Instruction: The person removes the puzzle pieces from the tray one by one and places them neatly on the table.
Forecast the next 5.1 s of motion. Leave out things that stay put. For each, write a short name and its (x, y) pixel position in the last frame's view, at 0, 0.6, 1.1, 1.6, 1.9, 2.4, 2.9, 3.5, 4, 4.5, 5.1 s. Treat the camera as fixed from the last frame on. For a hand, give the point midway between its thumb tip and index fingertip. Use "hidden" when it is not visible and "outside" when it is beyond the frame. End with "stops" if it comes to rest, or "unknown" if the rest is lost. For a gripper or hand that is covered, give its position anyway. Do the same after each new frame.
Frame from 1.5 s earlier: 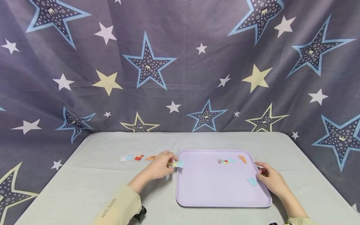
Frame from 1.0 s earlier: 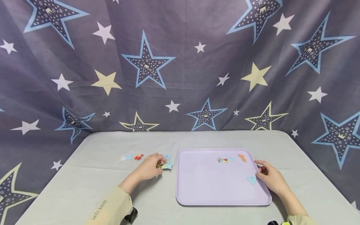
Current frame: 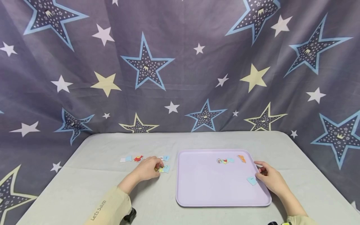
small light blue puzzle piece: (252, 181) (252, 181) (252, 181) (252, 181) (252, 181) (252, 181) (252, 181) (253, 182) (253, 182) (251, 183) (244, 184)
left hand: (158, 170) (179, 164) (208, 171) (226, 176) (229, 178) (239, 179) (248, 181) (248, 183) (249, 183) (247, 184) (240, 183)

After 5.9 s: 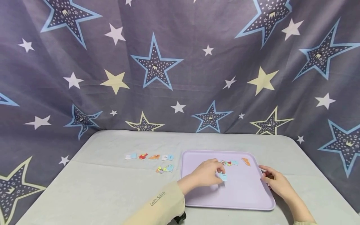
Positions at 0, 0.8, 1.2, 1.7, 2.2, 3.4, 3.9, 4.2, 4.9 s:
small light blue puzzle piece: (223, 177) (188, 170) (170, 168) (154, 167) (152, 168) hidden (152, 169) stops
left hand: (218, 177) (184, 170) (167, 168) (152, 168) (148, 168) (171, 161) (193, 162) (204, 161) (219, 163)

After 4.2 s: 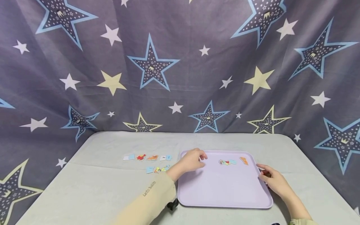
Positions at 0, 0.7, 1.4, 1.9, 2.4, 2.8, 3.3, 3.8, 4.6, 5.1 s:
long multicolored puzzle piece: (227, 162) (227, 162) (227, 162) (226, 162) (223, 164) (220, 165) (212, 165) (189, 164) (151, 166) (137, 169)
left hand: (202, 161) (217, 163) (220, 166) (218, 166) (215, 165) (211, 164) (203, 165) (182, 165) (146, 167) (130, 170)

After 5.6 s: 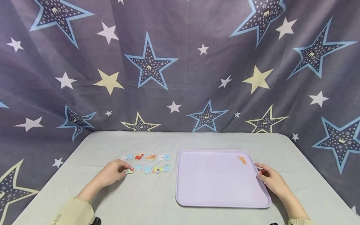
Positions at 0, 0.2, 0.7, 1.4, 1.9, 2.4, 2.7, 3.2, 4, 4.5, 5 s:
orange puzzle piece: (242, 160) (242, 160) (242, 160) (242, 160) (242, 160) (242, 160) (242, 160) (243, 160) (241, 165) (241, 167) (238, 167)
left hand: (126, 171) (127, 171) (145, 161) (184, 158) (208, 163) (229, 163) (236, 162) (238, 161) (238, 166) (237, 167) (232, 165)

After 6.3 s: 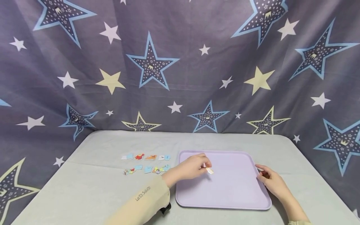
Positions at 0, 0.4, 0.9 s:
orange puzzle piece: (209, 170) (196, 166) hidden
left hand: (205, 168) (192, 165) unknown

